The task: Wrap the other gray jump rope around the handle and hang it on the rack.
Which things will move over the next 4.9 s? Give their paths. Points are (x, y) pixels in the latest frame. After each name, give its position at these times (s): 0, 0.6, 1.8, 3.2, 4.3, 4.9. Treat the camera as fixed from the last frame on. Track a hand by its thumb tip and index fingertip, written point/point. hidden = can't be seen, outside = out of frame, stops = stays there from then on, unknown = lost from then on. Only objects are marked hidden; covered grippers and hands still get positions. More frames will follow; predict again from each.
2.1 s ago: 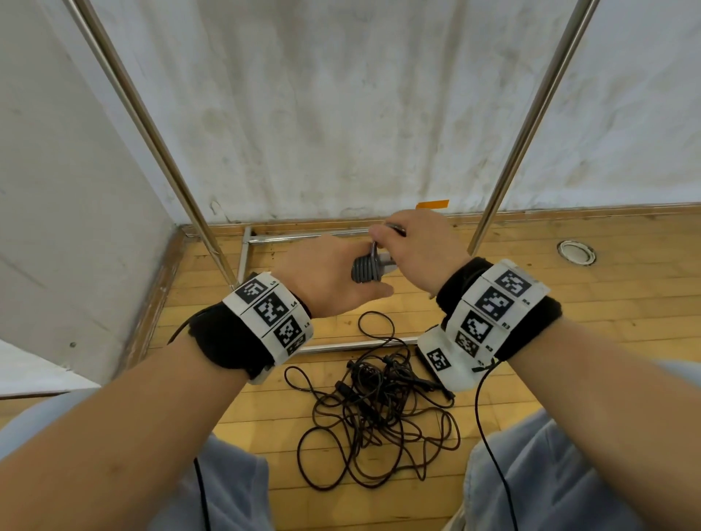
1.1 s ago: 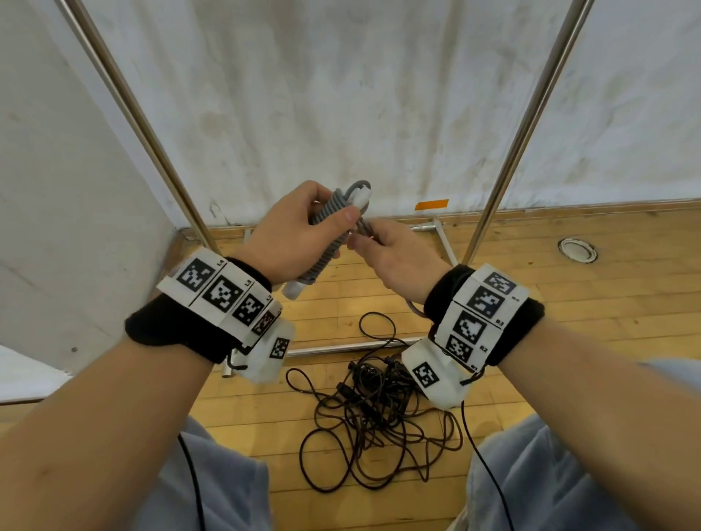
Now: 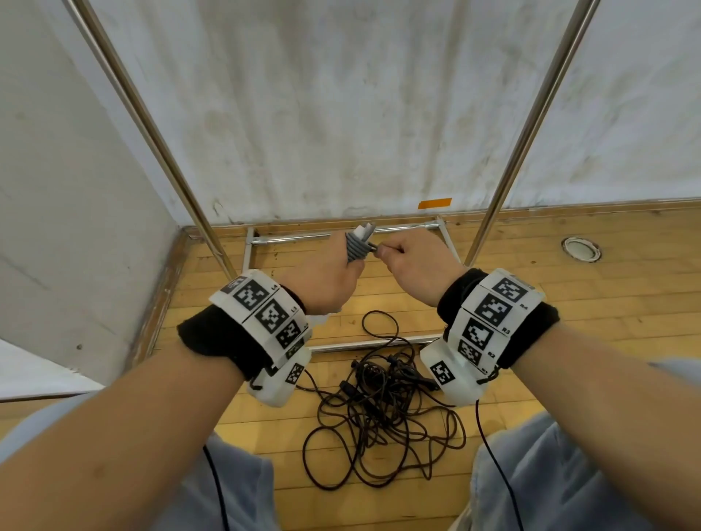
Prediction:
gray jump rope with white handles: (355, 246) (354, 237) (340, 256) (341, 236) (359, 227) (350, 253)
left hand: (364, 256)/(358, 247) (362, 243)/(347, 227) (363, 233)/(354, 208) (349, 198)/(350, 189) (387, 230)/(368, 194) (369, 211)/(372, 204)
right hand: (378, 245)/(391, 269) (372, 242)/(383, 266) (358, 253)/(352, 255) (369, 211)/(351, 204) (366, 212)/(368, 227) (375, 212)/(377, 206)

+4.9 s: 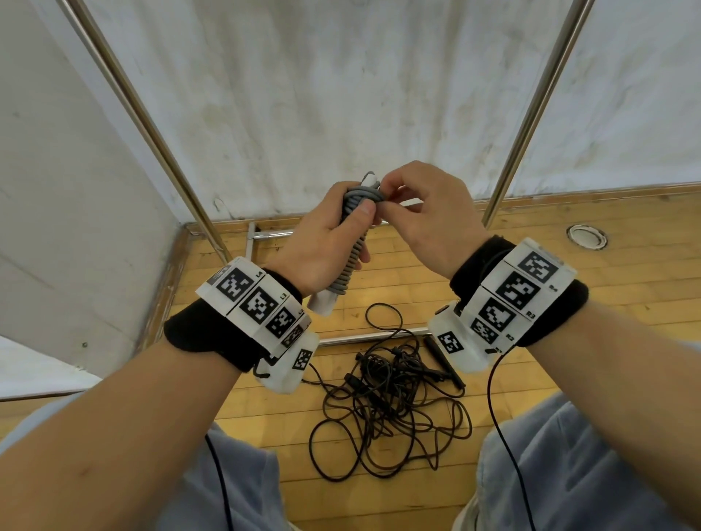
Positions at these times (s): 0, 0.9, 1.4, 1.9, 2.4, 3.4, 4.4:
gray jump rope with white handles: (352, 243) (356, 240) (352, 251) (349, 256) (353, 258) (353, 218) (344, 226)
left hand: (370, 200)/(373, 192) (352, 191)/(371, 210) (353, 196)/(368, 236) (356, 197)/(374, 238) (359, 197)/(378, 232) (352, 191)/(363, 193) (370, 204)/(362, 196)
right hand: (376, 201)/(378, 193) (368, 226)/(375, 215) (367, 228)/(372, 220) (365, 232)/(367, 222) (375, 223)/(376, 219) (363, 203)/(358, 202) (383, 194)/(375, 207)

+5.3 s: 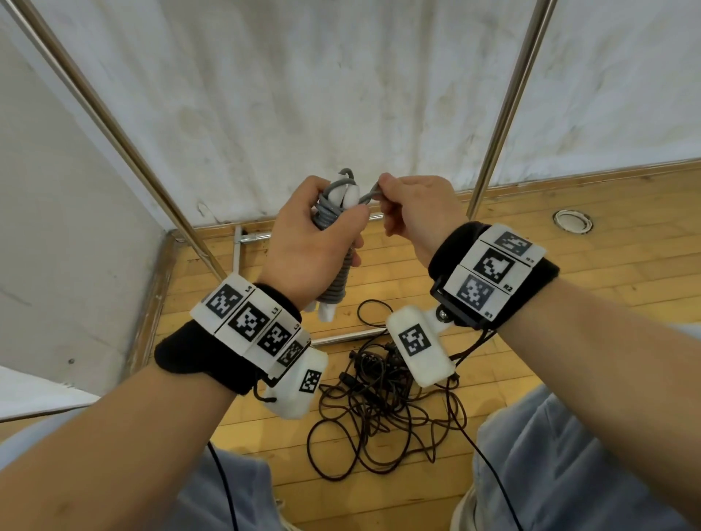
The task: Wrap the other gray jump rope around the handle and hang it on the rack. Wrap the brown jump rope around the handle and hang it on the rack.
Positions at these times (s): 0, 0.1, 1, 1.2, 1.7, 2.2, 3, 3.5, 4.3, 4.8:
gray jump rope with white handles: (336, 241) (338, 243) (328, 256) (351, 259) (346, 197) (297, 3) outside outside hidden hidden
left hand: (362, 203)/(350, 204) (365, 206)/(353, 206) (361, 221)/(349, 220) (361, 180)/(365, 202) (347, 116)/(352, 123) outside unknown
right hand: (381, 177)/(373, 200) (381, 181)/(373, 205) (376, 172)/(367, 200) (358, 164)/(352, 187) (359, 118)/(357, 113) outside unknown

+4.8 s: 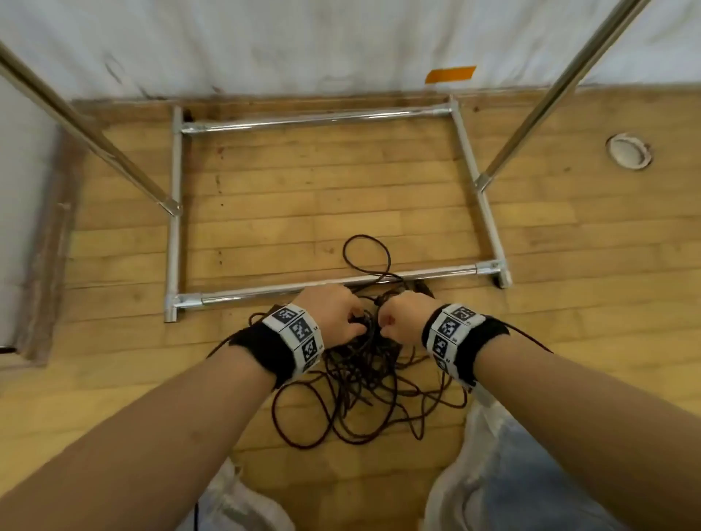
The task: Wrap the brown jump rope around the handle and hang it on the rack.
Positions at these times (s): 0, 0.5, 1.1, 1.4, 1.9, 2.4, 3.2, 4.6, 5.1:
brown jump rope with dark handles: hidden (361, 323) (361, 223) (353, 209) (284, 219) (371, 242) (331, 261) (389, 236) (377, 262)
left hand: (369, 325)/(361, 315) (353, 314)/(354, 320) (355, 124)/(360, 125) outside/(278, 26) (264, 12)/(276, 38) (399, 164)/(412, 54) unknown
right hand: (381, 329)/(381, 327) (366, 312)/(363, 310) (399, 118)/(395, 135) outside outside/(311, 31) outside/(403, 28) (256, 237)/(263, 175) outside/(378, 36) outside/(411, 137)

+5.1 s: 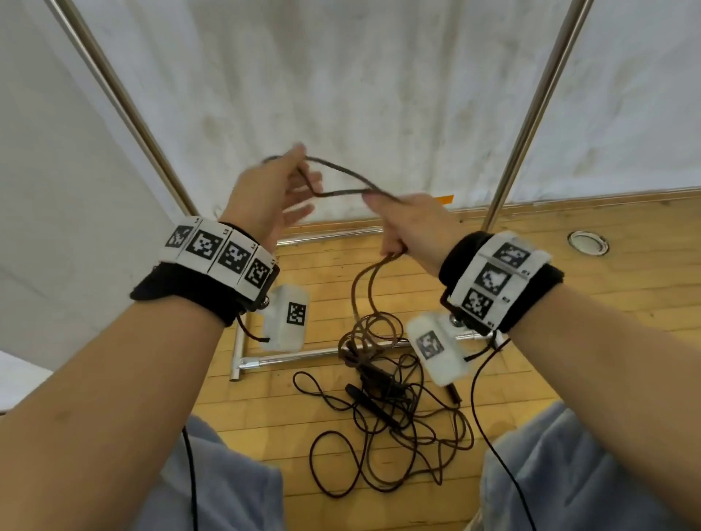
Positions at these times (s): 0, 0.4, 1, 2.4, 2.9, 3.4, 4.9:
brown jump rope with dark handles: (372, 274) (396, 285) (366, 256) (380, 274) (392, 258) (373, 280) (395, 259)
left hand: (304, 154)/(316, 169) (412, 256)/(413, 258) (350, 185)/(361, 215) (383, 228)/(379, 235) (396, 268)/(400, 278) (348, 190)/(355, 200) (401, 244)/(402, 254)
right hand: (362, 192)/(377, 226) (425, 168)/(447, 173) (422, 172)/(415, 165) (374, 187)/(374, 207) (403, 170)/(390, 191) (338, 247)/(330, 257) (411, 150)/(398, 169)

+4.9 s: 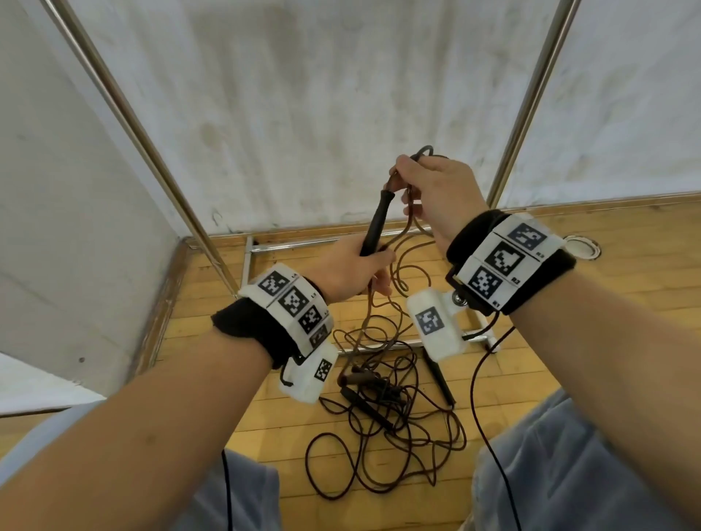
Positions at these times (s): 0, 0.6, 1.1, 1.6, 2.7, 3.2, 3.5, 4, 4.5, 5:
brown jump rope with dark handles: (386, 263) (332, 250) (356, 257) (365, 252) (375, 225) (374, 218) (356, 193) (337, 225) (332, 217) (302, 223)
left hand: (392, 248)/(392, 258) (323, 190)/(328, 203) (363, 247)/(357, 235) (361, 234)/(359, 248) (348, 230)/(347, 219) (339, 204)/(336, 223) (317, 173)/(323, 184) (317, 195)/(317, 200) (325, 188)/(332, 191) (272, 152)/(278, 152)
right hand: (399, 158)/(387, 177) (344, 272)/(343, 276) (385, 203)/(381, 207) (411, 176)/(418, 180) (392, 174)/(386, 187) (391, 161)/(378, 197) (376, 197)/(364, 210) (345, 241)/(336, 261) (329, 257)/(329, 287) (325, 250)/(347, 278)

